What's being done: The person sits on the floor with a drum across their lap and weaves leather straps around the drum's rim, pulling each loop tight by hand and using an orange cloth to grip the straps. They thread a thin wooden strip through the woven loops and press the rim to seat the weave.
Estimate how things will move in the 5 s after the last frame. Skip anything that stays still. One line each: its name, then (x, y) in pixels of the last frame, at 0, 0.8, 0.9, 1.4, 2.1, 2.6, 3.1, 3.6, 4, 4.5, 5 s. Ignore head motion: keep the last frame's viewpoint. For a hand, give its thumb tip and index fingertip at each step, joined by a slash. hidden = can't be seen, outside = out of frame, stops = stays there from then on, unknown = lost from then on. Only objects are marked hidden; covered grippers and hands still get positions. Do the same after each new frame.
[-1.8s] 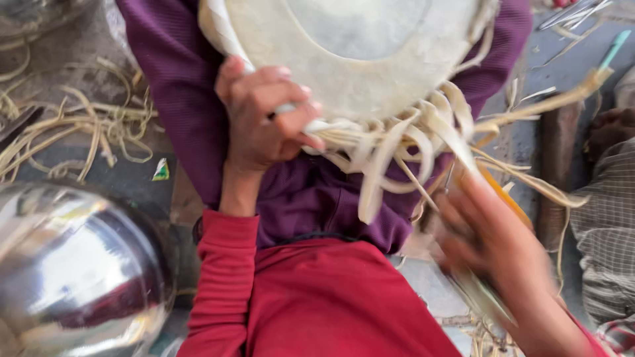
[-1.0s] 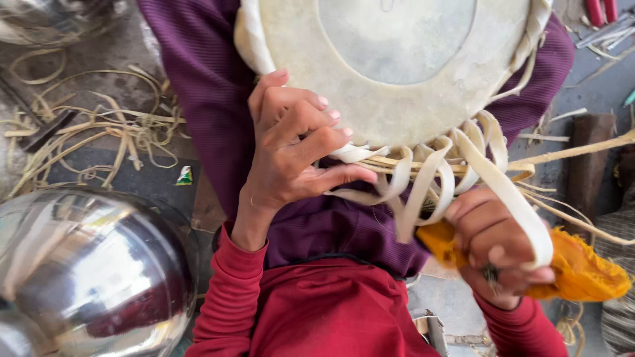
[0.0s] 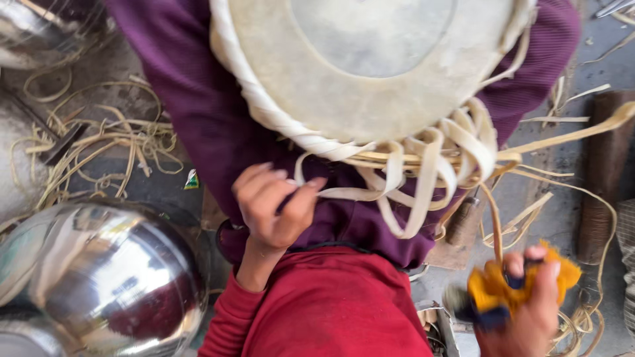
drum with pale hide head: (371, 52) (371, 52) (371, 52) outside outside outside (393, 28) (406, 17) (405, 18) (445, 66) (443, 74)
orange cloth with navy patch: (511, 283) (393, 214) (391, 214) (349, 177) (372, 173) (419, 163) (451, 194) (468, 192) (460, 201) (504, 232) (473, 253)
white leather weaving strap: (417, 183) (383, 199) (389, 189) (381, 169) (385, 132) (386, 130) (404, 156) (419, 150) (408, 163) (451, 186) (429, 199)
thin wooden strip: (491, 213) (559, 202) stops
left hand: (319, 181)/(314, 186) (382, 282)/(352, 241) (381, 273)/(351, 234) (378, 246)/(337, 241) (273, 116)/(284, 111) (301, 107)/(316, 108) (326, 131)/(331, 109) (319, 118)/(323, 92) (325, 130)/(330, 109) (367, 153)/(357, 151) (374, 171)/(357, 144)
right hand: (584, 259)/(551, 250) (397, 241)/(407, 217) (377, 220)/(379, 194) (333, 180)/(318, 157) (356, 153)/(347, 137) (389, 158)/(377, 159) (426, 175)/(412, 192) (448, 175)/(425, 191) (431, 184)/(418, 199) (482, 213)/(459, 229) (445, 228)/(425, 232)

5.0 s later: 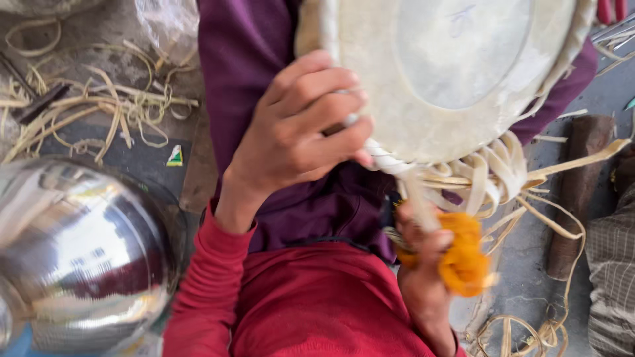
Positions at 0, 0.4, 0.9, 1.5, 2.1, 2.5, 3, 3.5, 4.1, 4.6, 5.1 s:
drum with pale hide head: (454, 58) (427, 24) (427, 29) (427, 29) (427, 29) (428, 50) (442, 102) (366, 49) (364, 40) (357, 50) (369, 20)
orange cloth with navy patch: (460, 256) (478, 241) (498, 283) (411, 225) (383, 207) (434, 213) (462, 244) (520, 264) (416, 218) (455, 206) (423, 206)
white leather weaving strap: (421, 198) (430, 173) (413, 195) (443, 194) (422, 199) (411, 179) (460, 195) (413, 158) (413, 166) (401, 167) (372, 171)
left hand: (371, 159)/(357, 128) (381, 180)/(400, 175) (385, 280)/(355, 243) (400, 280)/(407, 260) (289, 230)/(309, 184) (332, 143)/(360, 111) (393, 164)/(395, 143) (374, 190)/(379, 187) (387, 165)/(390, 158) (354, 174)/(354, 165) (333, 107)/(328, 91)
right hand: (435, 228)/(413, 232) (432, 218)/(460, 216) (470, 283)/(503, 268) (407, 223)/(414, 197) (333, 217)/(336, 207) (437, 199)/(400, 238) (481, 225)/(437, 257) (512, 248)/(506, 229) (411, 199)/(420, 191) (405, 183)/(433, 176) (391, 180)/(397, 170)

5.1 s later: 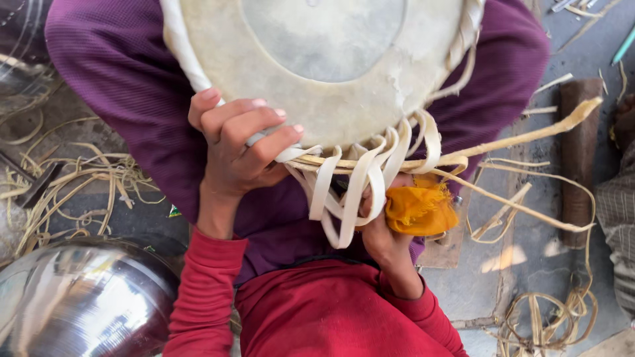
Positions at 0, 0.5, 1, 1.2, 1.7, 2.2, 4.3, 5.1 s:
drum with pale hide head: (322, 52) (347, 70) (349, 66) (345, 59) (344, 46) (343, 57) (330, 81) (330, 81)
orange cloth with navy patch: (419, 208) (453, 270) (441, 227) (427, 261) (400, 264) (472, 240) (554, 340) (362, 247)
white leather weaving strap: (362, 183) (398, 220) (395, 181) (380, 192) (387, 195) (384, 192) (339, 201) (377, 206)
left hand: (307, 141)/(297, 130) (306, 142)/(315, 157) (319, 185)/(325, 194) (315, 180)/(308, 190) (321, 159)/(321, 151) (336, 164)/(321, 154) (302, 239)/(294, 228) (307, 232)/(316, 239)
right hand: (382, 190)/(387, 177) (451, 203)/(434, 223) (402, 202)/(423, 185) (388, 202)/(416, 189) (378, 207)/(392, 197) (418, 197)/(404, 193) outside/(531, 341) (316, 241)/(312, 223)

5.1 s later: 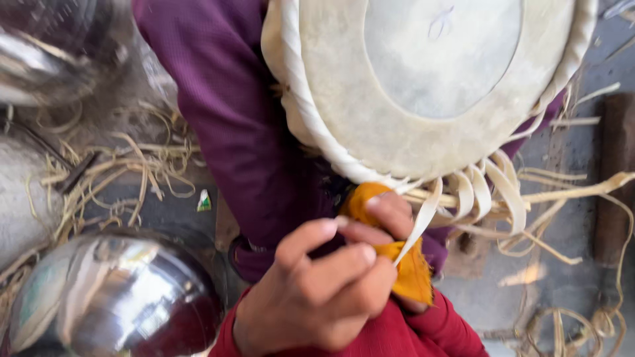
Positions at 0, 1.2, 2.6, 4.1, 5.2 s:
drum with pale hide head: (437, 67) (457, 143) (368, 52) stops
orange cloth with navy patch: (402, 253) (458, 267) (467, 268) (445, 247) (472, 215)
white leather weaving strap: (425, 213) (482, 223) (456, 222) (429, 147) (420, 187)
left hand: (355, 237)/(364, 244) (385, 203)/(370, 171) (448, 281)/(429, 273) (475, 210)/(495, 161) (339, 232)/(345, 242)
right hand: (353, 244)/(350, 225) (489, 251)/(450, 271) (449, 248)/(419, 240) (398, 238)/(408, 216) (434, 197)/(433, 176)

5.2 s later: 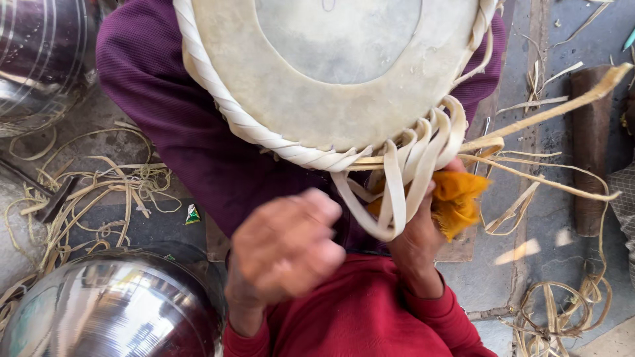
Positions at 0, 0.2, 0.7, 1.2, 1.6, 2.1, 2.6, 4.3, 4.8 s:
drum with pale hide head: (335, 55) (335, 55) (333, 60) (334, 57) (350, 66) (344, 71) (342, 28) outside outside
orange cloth with navy patch: (456, 200) (467, 204) (468, 211) (496, 276) (505, 264) (463, 210) (488, 178) outside outside
white leather weaving strap: (405, 178) (408, 179) (405, 174) (379, 195) (394, 172) (428, 190) (429, 171) (539, 169) (539, 169)
thin wooden strip: (541, 180) (541, 180) (541, 180) (541, 180) (541, 180) (495, 193) (515, 153) (603, 160) outside
left hand: (328, 232)/(333, 241) (310, 181)/(329, 187) (318, 179)/(334, 180) (345, 172)/(338, 163) (351, 148)/(337, 143) (378, 165)/(382, 150) (363, 155)/(366, 150) (497, 139)/(511, 107) (525, 101)/(510, 99)
right hand: (418, 187)/(416, 166) (397, 195)/(406, 172) (421, 182)/(440, 168) (466, 226)/(487, 222) (472, 206)/(494, 217) (467, 192)/(464, 172) (476, 152)/(480, 136) outside unknown

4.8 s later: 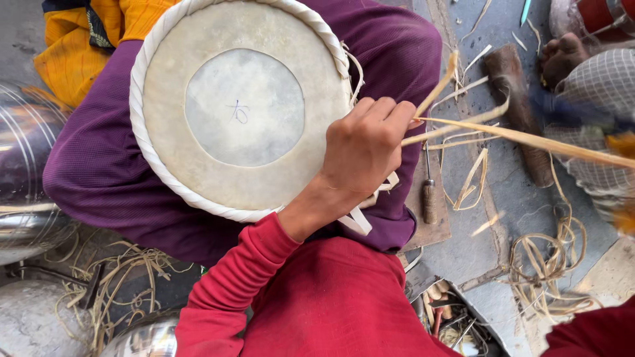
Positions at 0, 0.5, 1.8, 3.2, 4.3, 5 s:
drum with pale hide head: (243, 107) (243, 107) (245, 113) (251, 125) (250, 127) (256, 153)
orange cloth with navy patch: (608, 185) (615, 270) (402, 137) (398, 177) (401, 188) (378, 209)
thin wooden strip: (521, 138) (406, 55) (339, 8) (444, 123) (443, 177) (416, 209)
left hand: (412, 122)/(400, 125) (398, 92)/(385, 110) (404, 150)/(396, 141) (393, 131)/(372, 139) (402, 150)/(376, 146) (298, 220)/(298, 198)

